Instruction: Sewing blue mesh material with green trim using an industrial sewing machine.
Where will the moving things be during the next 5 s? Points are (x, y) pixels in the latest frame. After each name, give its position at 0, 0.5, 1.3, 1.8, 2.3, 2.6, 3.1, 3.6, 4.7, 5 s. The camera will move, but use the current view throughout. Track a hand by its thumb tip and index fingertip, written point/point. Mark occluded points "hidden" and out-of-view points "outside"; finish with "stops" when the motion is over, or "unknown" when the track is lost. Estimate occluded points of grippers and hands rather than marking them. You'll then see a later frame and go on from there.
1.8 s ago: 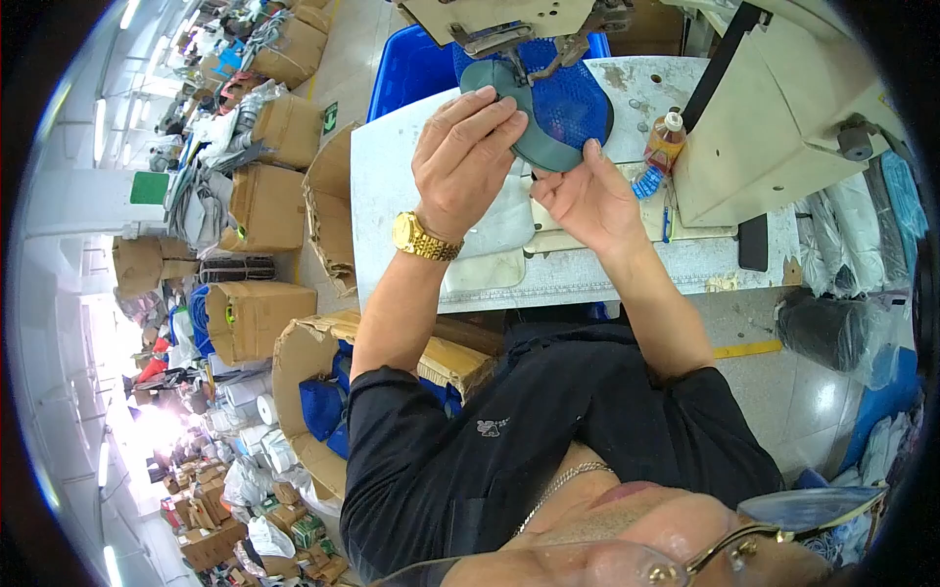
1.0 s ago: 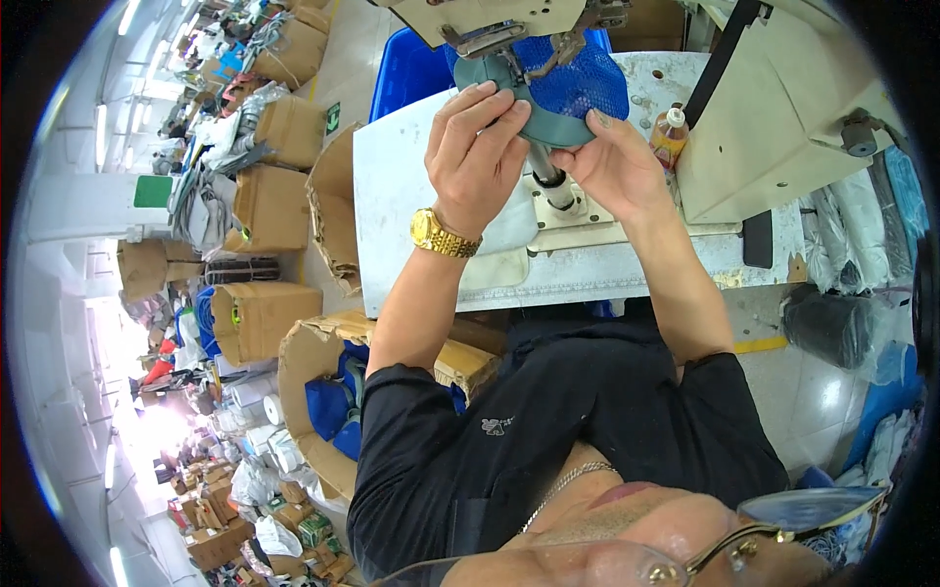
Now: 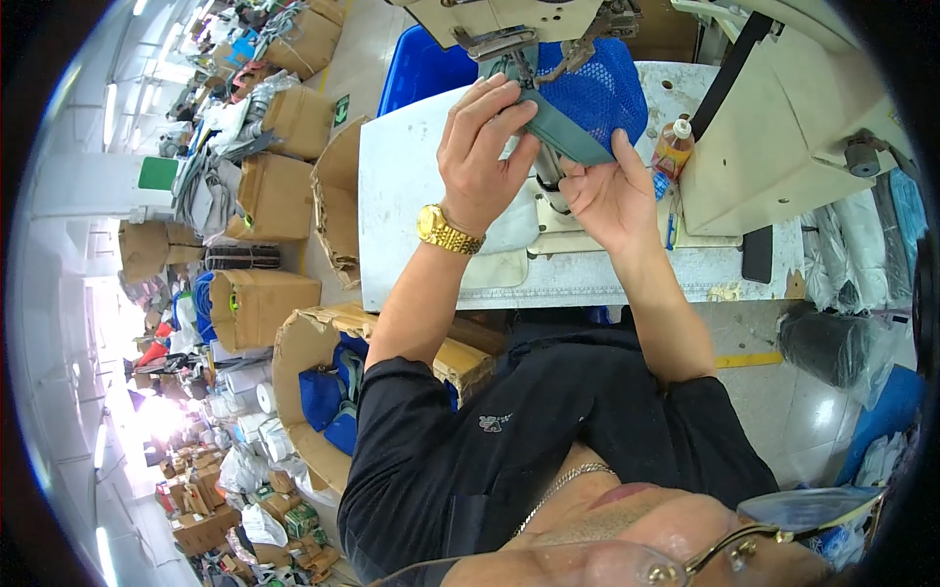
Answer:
blue mesh piece with green trim: (580, 97) (598, 101) (606, 133) (604, 121) (614, 140) (617, 131) (616, 130) (613, 124) (609, 108) (601, 122)
left hand: (527, 125)/(532, 108) (523, 118)/(527, 104) (517, 117)/(523, 102) (524, 115)/(521, 98) (520, 118)/(526, 102) (516, 117)/(523, 99) (524, 119)/(523, 97) stops
right hand: (626, 129)/(582, 115) (649, 148)/(624, 126) (602, 223)/(614, 229) (681, 173)/(688, 138) (653, 209)/(655, 183) (650, 208)/(647, 188) (651, 197)/(650, 173) (645, 179)/(646, 150) (641, 109)/(645, 50) (609, 115)/(598, 86)

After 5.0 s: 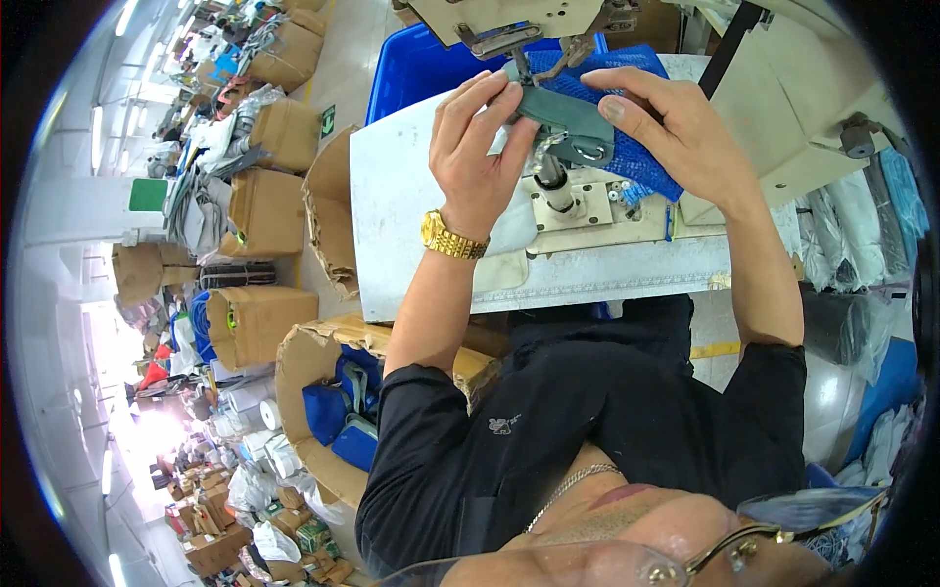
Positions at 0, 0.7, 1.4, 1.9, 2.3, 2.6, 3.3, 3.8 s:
blue mesh piece with green trim: (599, 117) (586, 154) (539, 177) (524, 174) (525, 167) (529, 158) (536, 116) (530, 131)
left hand: (529, 116)/(521, 89) (522, 119)/(512, 98) (520, 110)/(498, 73) (516, 120)/(499, 65) (517, 104)/(504, 58) (514, 95)/(503, 58) (502, 100)/(501, 74) (512, 99)/(491, 82)
right hand: (608, 110)/(594, 82) (591, 150)/(583, 104) (550, 149)/(557, 82) (527, 139)/(549, 68) (533, 127)/(547, 61) (532, 115)/(543, 54) (531, 162)/(525, 135) (546, 109)/(557, 83)

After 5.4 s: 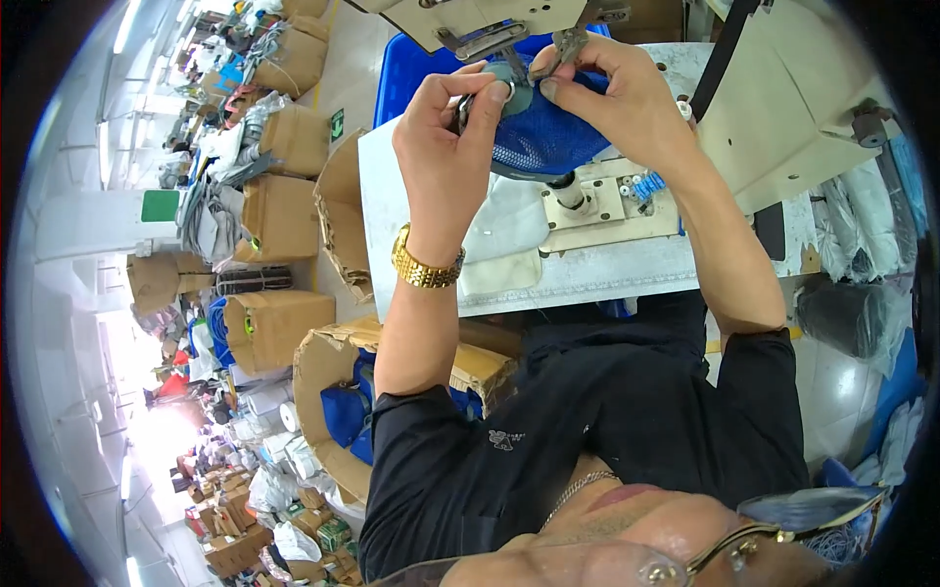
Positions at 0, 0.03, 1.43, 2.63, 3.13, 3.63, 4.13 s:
blue mesh piece with green trim: (540, 126) (541, 127) (536, 111) (570, 90) (589, 91) (599, 98) (614, 115)
left hand: (498, 91)/(488, 90) (498, 89)/(487, 88) (497, 143)/(512, 119) (525, 139)/(528, 118) (526, 128)/(519, 106) (527, 131)/(527, 112) (521, 126)/(517, 100)
right hand: (551, 92)/(542, 73) (553, 93)/(543, 74) (583, 138)/(537, 145) (635, 117)/(598, 108) (637, 141)/(598, 129) (658, 131)/(618, 113) (630, 197)/(605, 179)

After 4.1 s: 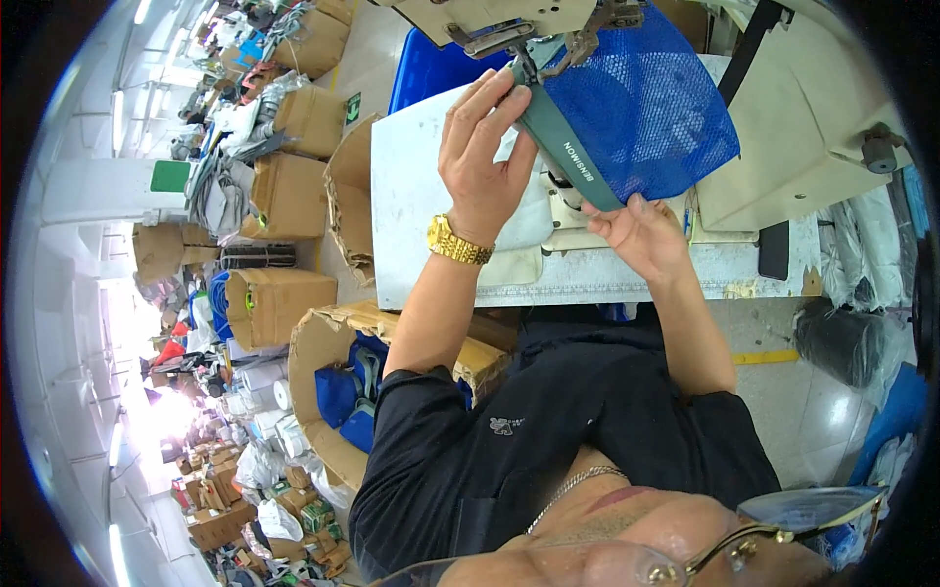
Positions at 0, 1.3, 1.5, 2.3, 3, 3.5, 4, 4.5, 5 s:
blue mesh piece with green trim: (626, 117) (626, 140) (630, 137) (627, 120) (627, 109) (619, 111) (607, 133) (596, 154) (570, 181)
left hand: (532, 121)/(529, 95) (531, 130)/(533, 107) (534, 130)/(536, 105) (543, 131)/(533, 104) (551, 128)/(534, 97) (554, 132)/(551, 110) (545, 127)/(548, 101) (543, 128)/(537, 115) (524, 111)/(504, 96)
right hand: (635, 200)/(611, 181) (684, 214)/(688, 174) (689, 208)/(690, 169) (688, 166)/(682, 133) (674, 139)/(669, 105) (690, 109)/(705, 73) (599, 111)/(593, 88) (590, 125)/(570, 77) (575, 146)/(565, 83)

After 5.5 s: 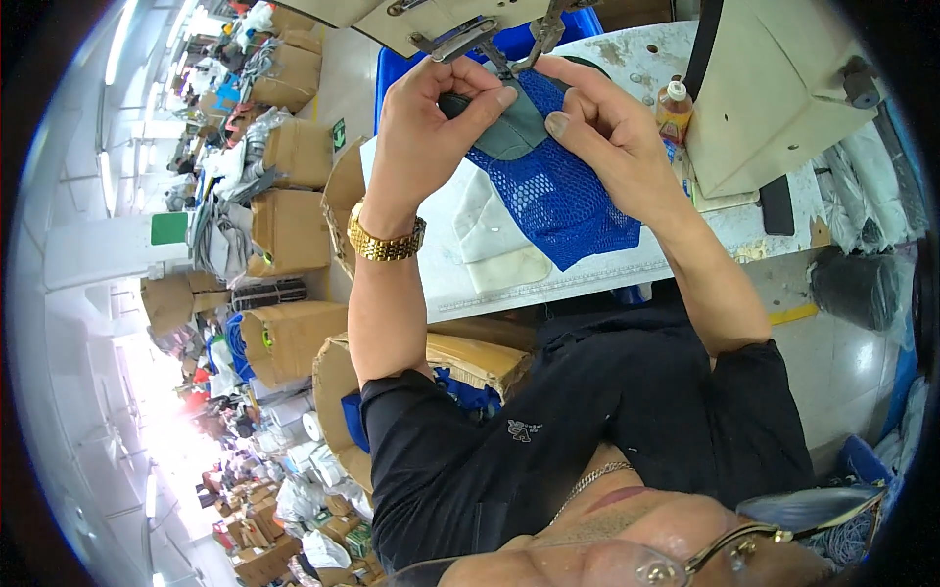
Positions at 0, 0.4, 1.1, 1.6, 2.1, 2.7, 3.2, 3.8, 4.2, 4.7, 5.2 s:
blue mesh piece with green trim: (540, 170) (528, 169) (520, 166) (525, 158) (539, 142) (518, 120) (532, 140) (534, 135) (541, 124) (550, 114) (566, 91)
left hand: (509, 98)/(494, 91) (503, 104)/(479, 78) (510, 119)/(486, 66) (510, 103)/(490, 58) (497, 95)/(477, 79) (497, 94)/(483, 79) (506, 99)/(486, 87) (501, 97)/(485, 88) (501, 82)/(482, 84) (501, 77)/(483, 78) (515, 23)/(517, 19)
right hand: (552, 126)/(539, 66) (536, 125)/(530, 64) (529, 116)/(522, 52) (538, 105)/(520, 55) (543, 82)/(533, 66) (526, 153)/(537, 143) (536, 106)/(544, 76) (541, 93)/(549, 81) (547, 87)/(552, 76) (560, 78)/(556, 65) unknown

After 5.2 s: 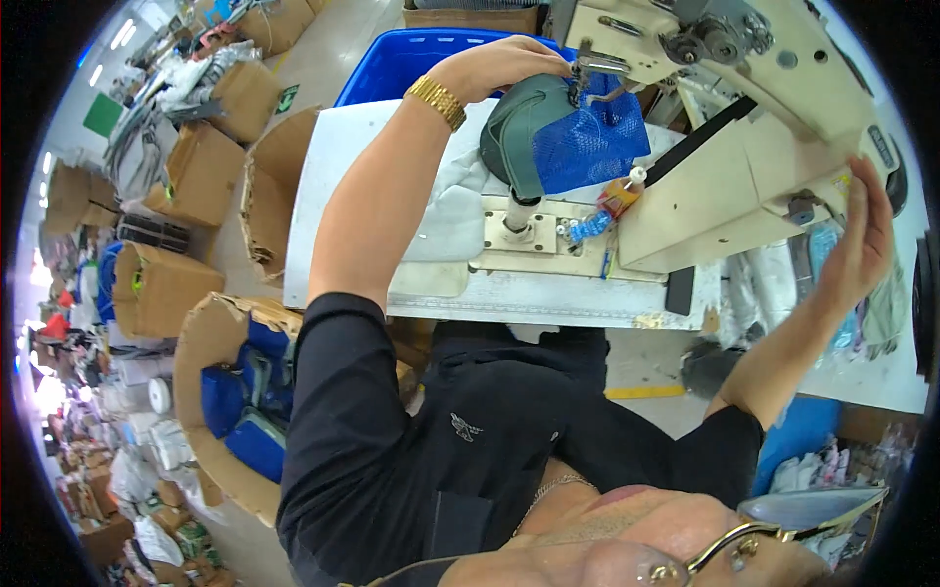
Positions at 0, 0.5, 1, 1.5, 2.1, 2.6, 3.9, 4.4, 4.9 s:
blue mesh piece with green trim: (564, 135) (562, 111) (538, 94) (505, 154) (524, 177) (529, 179) (529, 172) (514, 166) (517, 158)
left hand: (562, 65)/(557, 63) (562, 60)/(560, 63) (482, 54)/(492, 17) (527, 118)/(499, 130) (542, 120)/(534, 98) (550, 128)/(541, 99) (567, 140)/(543, 91) (548, 129)/(531, 85) (539, 130)/(531, 89)

